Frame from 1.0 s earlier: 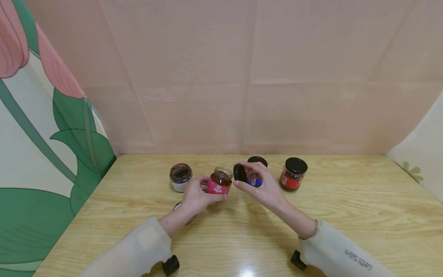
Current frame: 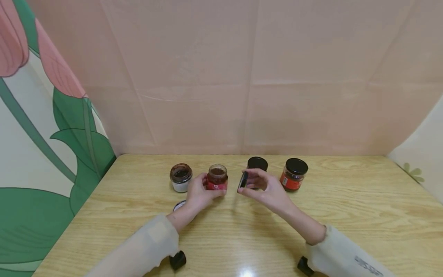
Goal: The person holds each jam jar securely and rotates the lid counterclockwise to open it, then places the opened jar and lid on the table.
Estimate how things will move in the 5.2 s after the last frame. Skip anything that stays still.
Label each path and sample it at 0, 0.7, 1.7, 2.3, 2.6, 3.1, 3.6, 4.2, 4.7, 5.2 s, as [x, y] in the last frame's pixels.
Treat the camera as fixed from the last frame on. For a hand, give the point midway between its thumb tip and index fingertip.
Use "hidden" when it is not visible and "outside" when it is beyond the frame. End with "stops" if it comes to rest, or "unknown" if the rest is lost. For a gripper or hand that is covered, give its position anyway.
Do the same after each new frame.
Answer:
black lid of pink-label jar: [243, 182] [233, 201] [218, 209] [215, 208] [213, 209] [212, 208] [220, 210] stops
left hand: [228, 184] [224, 179] [218, 176] [218, 177] [218, 176] [218, 178] [218, 184] [225, 188] [244, 186] [255, 183]
right hand: [249, 181] [241, 200] [227, 210] [226, 210] [223, 211] [222, 211] [239, 200] [258, 194] [271, 190] [280, 183]

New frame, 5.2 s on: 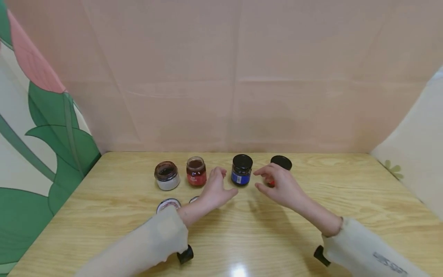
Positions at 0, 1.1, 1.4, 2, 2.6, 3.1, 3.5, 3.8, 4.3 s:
jam jar with blue label: [241, 172] [241, 173] [242, 173] [242, 174] [242, 175] [243, 180] [240, 180] [239, 181] [238, 184]
black lid of blue-label jar: [242, 161] [242, 162] [242, 162] [244, 163] [246, 161] [251, 166] [250, 168] stops
left hand: [240, 180] [250, 179] [250, 179] [251, 179] [250, 177] [251, 187] [247, 185] stops
right hand: [264, 180] [265, 178] [265, 175] [267, 172] [268, 162] [267, 163] [262, 168] [259, 172] [256, 174]

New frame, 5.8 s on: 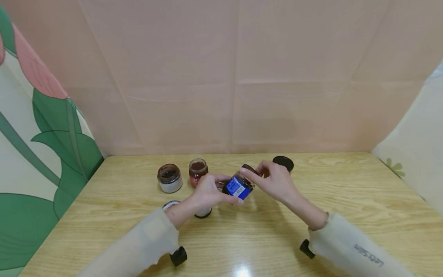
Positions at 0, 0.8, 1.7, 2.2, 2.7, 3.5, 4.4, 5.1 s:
jam jar with blue label: [239, 185] [237, 185] [237, 180] [236, 176] [235, 177] [234, 173] [232, 177] [232, 173]
black lid of blue-label jar: [249, 171] [246, 172] [248, 166] [246, 163] [247, 163] [254, 177] [254, 190] [249, 200]
left hand: [246, 189] [244, 189] [245, 182] [244, 180] [243, 180] stops
right hand: [258, 176] [253, 171] [255, 166] [254, 165] [253, 164] [259, 178] [261, 191] [255, 201]

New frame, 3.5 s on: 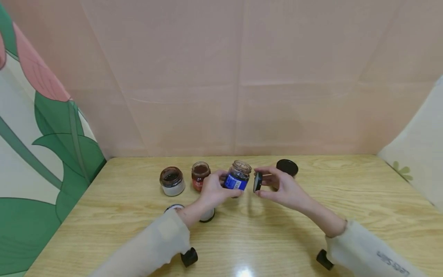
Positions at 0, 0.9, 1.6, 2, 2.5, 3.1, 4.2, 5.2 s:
black lid of blue-label jar: [258, 182] [258, 195] [253, 205] [248, 209] [242, 210] [235, 210] [236, 211] [244, 212]
left hand: [245, 182] [245, 185] [244, 182] [244, 181] [243, 180] [243, 179] [237, 186] [254, 189]
right hand: [263, 182] [265, 195] [259, 206] [254, 210] [249, 212] [244, 213] [246, 212] [275, 197]

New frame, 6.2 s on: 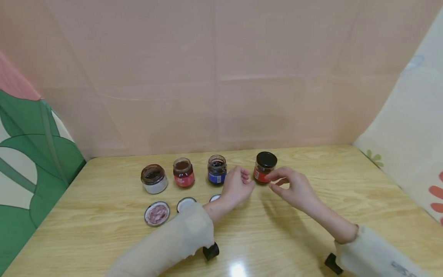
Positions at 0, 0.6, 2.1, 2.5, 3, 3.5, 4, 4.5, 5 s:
jam jar with red-orange label: [264, 170] [264, 170] [264, 171] [262, 170] [263, 172] [262, 176] [261, 178] [259, 179] [258, 176]
black lid of red-orange-label jar: [267, 159] [267, 159] [269, 159] [266, 156] [271, 158] [273, 163] stops
left hand: [260, 179] [267, 173] [273, 175] [272, 175] [271, 177] [270, 180] [268, 181] [266, 182] [264, 179]
right hand: [277, 183] [283, 177] [291, 169] [291, 163] [288, 162] [284, 167] [281, 166] [283, 166] [281, 170]

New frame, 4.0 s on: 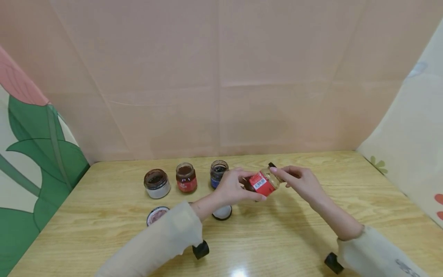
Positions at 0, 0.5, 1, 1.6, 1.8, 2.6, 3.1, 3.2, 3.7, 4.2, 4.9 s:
jam jar with red-orange label: [263, 183] [262, 184] [260, 181] [258, 181] [258, 181] [262, 186] [263, 183] [262, 183] [258, 180] [257, 180] [253, 177]
black lid of red-orange-label jar: [276, 171] [276, 173] [273, 171] [271, 170] [271, 172] [278, 178] [280, 175] [281, 173] [284, 180] [280, 194] [274, 203]
left hand: [271, 186] [269, 188] [266, 184] [264, 184] [265, 184] [269, 189] [271, 188] [271, 187] [266, 185] [265, 185] [263, 182]
right hand: [284, 172] [285, 171] [284, 176] [281, 173] [281, 170] [289, 179] [288, 173] [290, 172] [291, 180] [286, 194] [280, 202]

